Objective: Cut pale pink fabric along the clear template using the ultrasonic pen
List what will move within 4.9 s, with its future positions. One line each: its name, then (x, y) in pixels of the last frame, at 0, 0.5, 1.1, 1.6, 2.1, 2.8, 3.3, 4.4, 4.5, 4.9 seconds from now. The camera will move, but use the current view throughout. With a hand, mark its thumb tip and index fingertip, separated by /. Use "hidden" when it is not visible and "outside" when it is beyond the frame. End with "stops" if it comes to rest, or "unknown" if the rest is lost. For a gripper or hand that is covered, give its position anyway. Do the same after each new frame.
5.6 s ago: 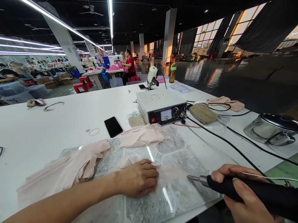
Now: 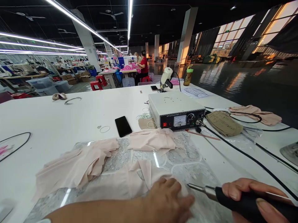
black ultrasonic pen with metal tip: (247, 203) (278, 214) outside outside outside outside outside outside outside outside
sheer pale pink fabric piece: (144, 180) (159, 191) (166, 195) (166, 195) (167, 197) (163, 201) stops
left hand: (187, 211)/(189, 196) (165, 177)/(163, 182) (183, 194)/(185, 187) (183, 191)/(188, 196) (185, 191)/(187, 195) (187, 206)/(188, 210) (188, 208)/(189, 209) (187, 210)/(187, 209) stops
right hand: (249, 196)/(249, 192) (238, 184)/(242, 182) outside outside outside outside outside outside outside outside

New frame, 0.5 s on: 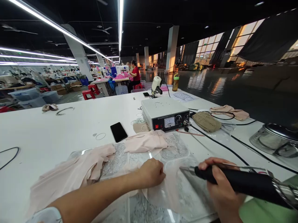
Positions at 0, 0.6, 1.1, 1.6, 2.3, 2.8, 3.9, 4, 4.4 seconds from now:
black ultrasonic pen with metal tip: (237, 181) outside outside outside outside outside outside outside outside
sheer pale pink fabric piece: (156, 188) (162, 190) (162, 190) (163, 191) (159, 195) stops
left hand: (160, 174)/(159, 178) (176, 186)/(178, 180) (176, 184)/(180, 187) (178, 184)/(180, 187) (180, 196)/(182, 200) (181, 197)/(182, 198) (179, 199)/(180, 199) stops
right hand: (212, 165)/(216, 164) outside/(281, 221) outside outside outside outside outside outside outside/(265, 222)

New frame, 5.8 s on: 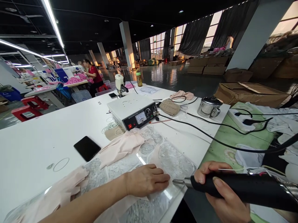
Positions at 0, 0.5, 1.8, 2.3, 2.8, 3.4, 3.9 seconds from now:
black ultrasonic pen with metal tip: (234, 187) (230, 185) (220, 183) (218, 180) (215, 178) (218, 177) (218, 177)
sheer pale pink fabric piece: (147, 194) (147, 190) (146, 190) (147, 192) (146, 191) (145, 187) (146, 184)
left hand: (164, 187)/(167, 185) (163, 188)/(167, 184) (164, 188)/(168, 183) (164, 191)/(170, 184) (164, 191)/(170, 184) (166, 192)/(171, 184) (166, 198)/(170, 183)

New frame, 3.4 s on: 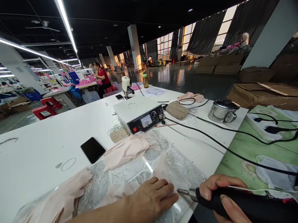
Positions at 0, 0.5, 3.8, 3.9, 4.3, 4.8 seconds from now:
black ultrasonic pen with metal tip: (238, 202) (238, 201) (222, 190) (228, 194) (238, 199) (227, 183)
left hand: (172, 206)/(178, 197) (172, 213)/(177, 196) (170, 206)/(174, 189) (166, 205)/(173, 188) (162, 199)/(170, 186) (164, 198)/(170, 186)
right hand: (217, 188)/(218, 186) (218, 187)/(217, 187) (207, 178)/(208, 176) (211, 185)/(213, 183) (209, 181)/(210, 182) (202, 170)/(202, 169)

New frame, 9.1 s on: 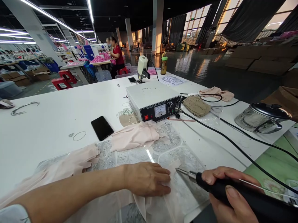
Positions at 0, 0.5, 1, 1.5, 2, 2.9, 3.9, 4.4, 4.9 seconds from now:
black ultrasonic pen with metal tip: (237, 193) (235, 194) (240, 200) (240, 211) (236, 207) (230, 201) (229, 204) hidden hidden
left hand: (166, 194)/(163, 195) (166, 194)/(164, 193) (165, 196)/(167, 191) (165, 196)/(168, 190) (164, 196)/(169, 187) (163, 196)/(165, 187) (163, 195)/(164, 191) stops
right hand: (226, 182)/(230, 177) (225, 184)/(226, 178) (229, 187)/(229, 182) (234, 199)/(231, 195) unknown

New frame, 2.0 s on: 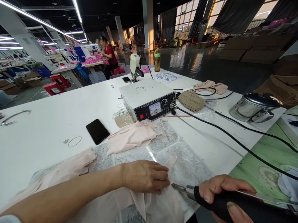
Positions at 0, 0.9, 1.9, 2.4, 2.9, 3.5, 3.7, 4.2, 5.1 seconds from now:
black ultrasonic pen with metal tip: (231, 201) (226, 196) (225, 198) hidden hidden (219, 190) (219, 187) (229, 189) (228, 214)
sheer pale pink fabric piece: (147, 197) (146, 198) (146, 200) (146, 201) (145, 199) (144, 198) (144, 198) (144, 197) (140, 211)
left hand: (164, 195)/(168, 185) (163, 194)/(164, 186) (162, 194)/(163, 190) (162, 195)/(165, 189) (162, 195)/(164, 190) (162, 195)/(165, 188) (161, 195)/(165, 189) (158, 187)/(164, 185) (158, 198)/(159, 197)

